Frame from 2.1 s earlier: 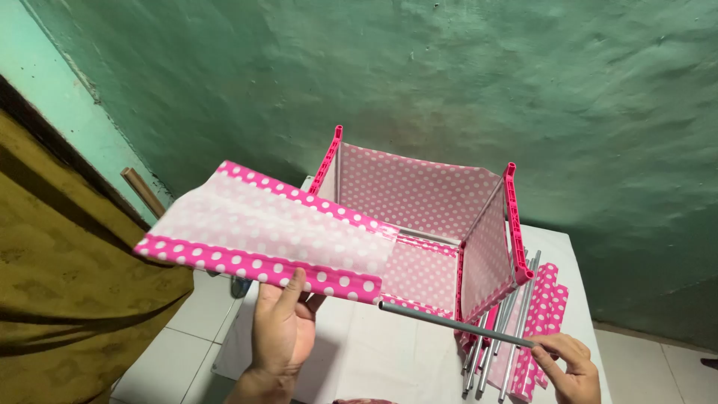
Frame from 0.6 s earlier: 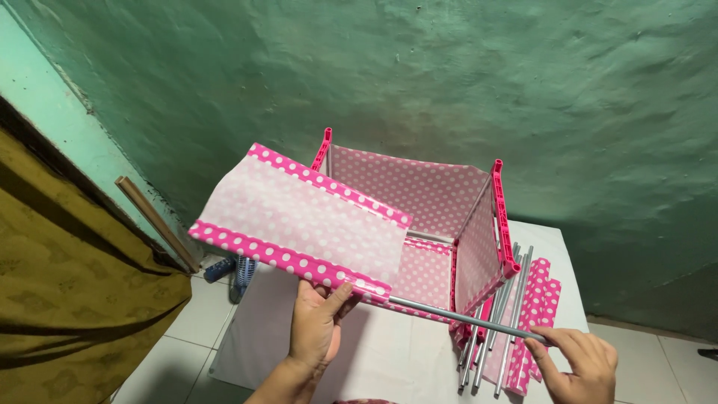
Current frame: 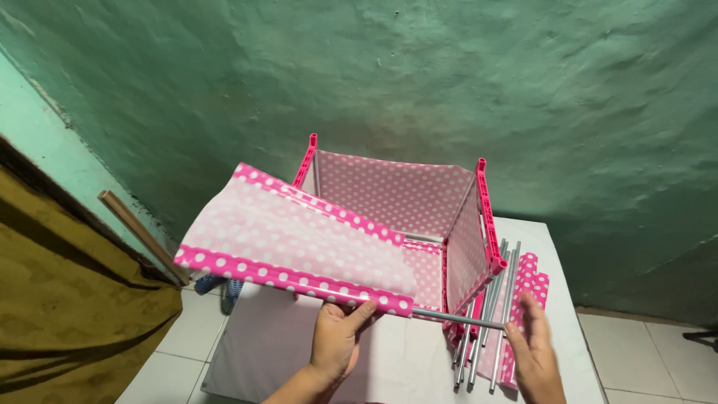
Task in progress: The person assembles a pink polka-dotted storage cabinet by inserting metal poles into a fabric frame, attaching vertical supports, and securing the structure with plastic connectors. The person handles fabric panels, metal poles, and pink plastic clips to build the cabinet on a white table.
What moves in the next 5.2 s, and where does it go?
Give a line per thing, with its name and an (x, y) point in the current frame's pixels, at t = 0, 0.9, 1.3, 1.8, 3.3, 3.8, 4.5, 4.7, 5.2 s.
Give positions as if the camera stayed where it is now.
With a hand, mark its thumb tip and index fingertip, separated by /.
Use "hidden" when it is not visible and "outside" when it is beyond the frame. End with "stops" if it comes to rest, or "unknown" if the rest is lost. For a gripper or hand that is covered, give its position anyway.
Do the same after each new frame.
pink polka-dot fabric panel: (297, 241) (381, 284) (361, 333) (363, 332) (358, 345) (353, 345) (352, 352) stops
silver metal pole: (417, 312) (384, 327) (359, 373) (354, 384) stops
silver metal pole: hidden hidden hidden (483, 299) (487, 344) (502, 355) (511, 368) stops
left hand: (370, 304)/(373, 301) (332, 324)/(327, 308) (281, 350)/(244, 346) (348, 303)/(348, 285) (397, 358)/(419, 340) (394, 349)/(401, 338) (397, 348)/(390, 331) stops
right hand: (508, 328)/(524, 295) (466, 351)/(461, 340) (439, 368)/(444, 365) (470, 335)/(478, 334) (519, 358)/(519, 357) (526, 369)/(531, 371) (529, 375)/(543, 381) stops

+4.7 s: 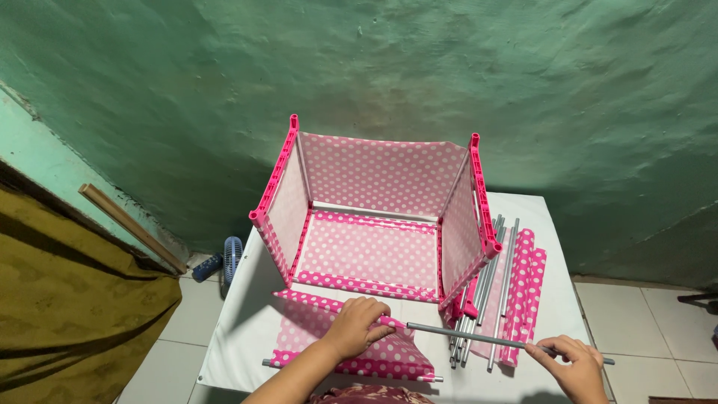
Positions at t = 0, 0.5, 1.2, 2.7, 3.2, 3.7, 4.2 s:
pink polka-dot fabric panel: (348, 339) (348, 339) (346, 338) (344, 335) (359, 330) (374, 251) (384, 205)
silver metal pole: (352, 370) (352, 370) (352, 370) (352, 370) (357, 357) (365, 286) (375, 227)
silver metal pole: (509, 343) (510, 343) (517, 342) (353, 313) (360, 294) (380, 225) (393, 180)
left hand: (392, 331)/(385, 314) (392, 331)/(384, 314) (395, 331)/(385, 317) (417, 336)/(410, 321) (348, 299)/(352, 295) (354, 242)/(355, 213) (284, 174)/(283, 162)
right hand: (526, 350)/(540, 355) (526, 351)/(539, 356) (524, 350)/(540, 350) (424, 344)/(427, 319) (433, 326)/(444, 294) (402, 238)/(391, 220) (401, 188)/(393, 174)

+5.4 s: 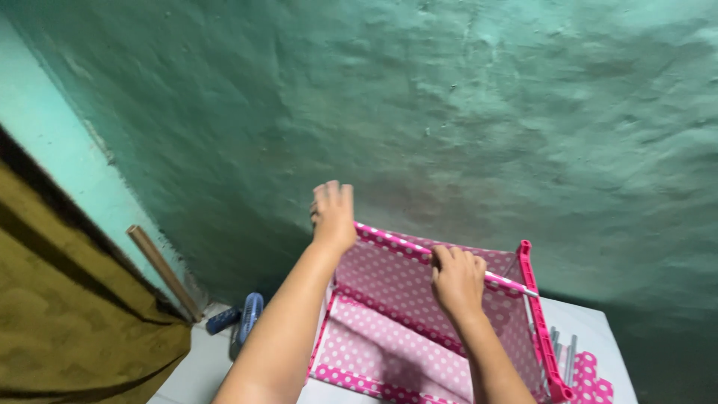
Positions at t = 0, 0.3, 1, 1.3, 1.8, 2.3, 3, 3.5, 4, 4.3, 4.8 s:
pink polka-dot fabric panel: (415, 281) (420, 270) (422, 268) (416, 255) (417, 256) (418, 255) (421, 258) (412, 254) stops
silver metal pole: (398, 318) (408, 296) (407, 296) (396, 277) (395, 280) (394, 278) (396, 286) (403, 279) stops
silver metal pole: (438, 255) (429, 246) (419, 234) (417, 232) (415, 231) (415, 230) (416, 234) (426, 235) stops
pink polka-dot cabinet frame: (417, 314) (415, 309) (414, 303) (412, 304) (410, 303) (410, 303) (410, 306) (411, 301) (414, 299) (413, 303) (419, 311)
left hand: (344, 210)/(350, 186) (419, 247)/(437, 237) (414, 241)/(428, 234) (413, 239)/(422, 234) (412, 237)/(421, 231) (411, 236)/(424, 231) (413, 236)/(427, 232) (328, 175)/(324, 172) (332, 191)/(353, 197) (331, 193)/(351, 198) (355, 310)/(374, 292)
right hand: (434, 260)/(434, 252) (429, 249)/(435, 245) (512, 245)/(509, 222) (520, 244)/(512, 228) (517, 247)/(511, 229) (518, 245)/(511, 228) (514, 246)/(507, 228) (530, 211)/(521, 209) (529, 196)/(496, 197) (532, 203)/(499, 203) (581, 308)/(565, 268)

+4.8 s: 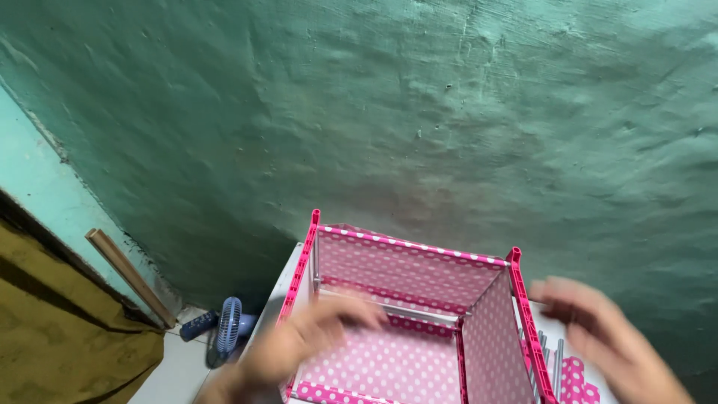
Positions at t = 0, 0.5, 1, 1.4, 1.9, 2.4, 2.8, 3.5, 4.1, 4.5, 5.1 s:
pink polka-dot fabric panel: (404, 273) (407, 271) (406, 294) (399, 301) (401, 306) (399, 298) (401, 296) (398, 306) stops
silver metal pole: (393, 295) (394, 297) (399, 350) (387, 354) (386, 358) (399, 350) (394, 351) (386, 366) stops
pink polka-dot cabinet frame: (402, 318) (402, 318) (402, 318) (402, 318) (396, 339) (394, 365) (394, 365) (387, 352) stops
left hand: (338, 340)/(359, 320) (361, 295)/(355, 289) (369, 358)/(364, 347) (287, 373)/(243, 352) (260, 363)/(253, 335) (276, 376)/(249, 343) (370, 372)/(390, 350) (365, 380)/(382, 362) (367, 379)/(384, 363) (366, 381)/(385, 366) (363, 389)/(382, 368)
right hand: (574, 336)/(558, 292) outside (426, 350)/(417, 352) (409, 359)/(396, 362) (406, 364)/(395, 365) (417, 361)/(404, 362) (408, 372)/(396, 370) outside/(540, 399) outside/(536, 392) outside/(537, 389) outside/(537, 388)

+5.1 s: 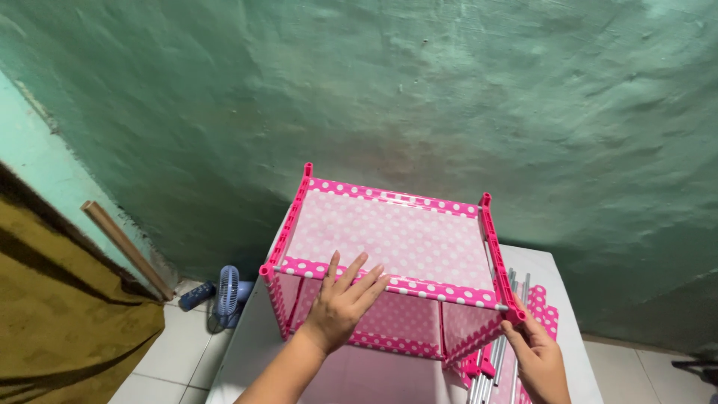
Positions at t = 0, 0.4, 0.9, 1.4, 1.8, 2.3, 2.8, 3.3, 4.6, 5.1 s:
silver metal pole: hidden hidden hidden hidden hidden hidden hidden (518, 329) (517, 338) (546, 329)
pink plastic connector bar: (482, 361) (482, 361) (482, 361) (482, 361) (482, 361) (482, 361) (482, 356) (487, 348) (485, 331) (485, 331)
left hand: (368, 295)/(383, 277) (224, 223)/(260, 210) (273, 211)/(307, 204) (273, 168)/(293, 176) (298, 153)/(328, 174) (259, 270)/(261, 248) (291, 311)/(284, 303) (291, 310)/(285, 305) (288, 310)/(283, 303) (293, 311)/(287, 295)
right hand: (505, 327)/(513, 298) (567, 268)/(548, 254) (540, 245)/(502, 240) (534, 194)/(516, 199) (501, 178)/(481, 187) (552, 306)/(549, 298) (471, 377)/(482, 379) (476, 370)/(480, 369) (488, 374)/(496, 374) (512, 361)/(510, 356)

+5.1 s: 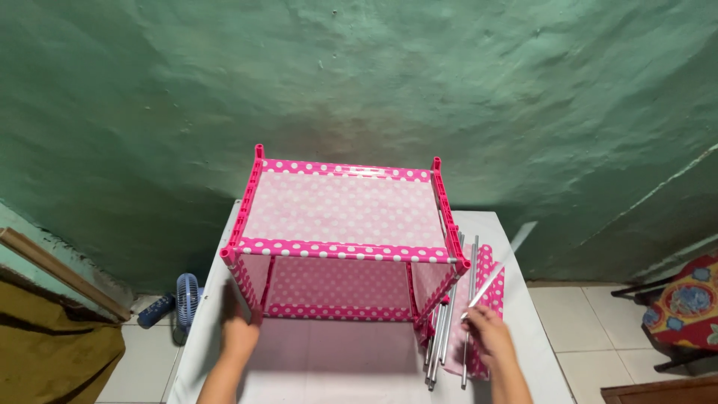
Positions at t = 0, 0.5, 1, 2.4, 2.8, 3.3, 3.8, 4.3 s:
silver metal pole: (497, 273) (463, 224) (311, 181) (202, 173) (162, 171) (163, 193) (148, 177) (194, 193)
silver metal pole: hidden hidden hidden hidden (467, 280) (477, 293) (487, 265) (453, 128)
left hand: (253, 300)/(245, 286) (369, 344)/(373, 320) (226, 301)/(191, 287) (170, 186)/(196, 180) (226, 250)/(236, 247) (230, 254)/(241, 250) (228, 256)/(240, 250) (199, 213)/(208, 196)
right hand: (469, 307)/(468, 303) (401, 316)/(396, 300) (291, 171)/(294, 219) (199, 206)/(195, 208) (354, 268)/(362, 225) (479, 309)/(476, 308) (473, 289)/(472, 291) (414, 209)/(416, 195)

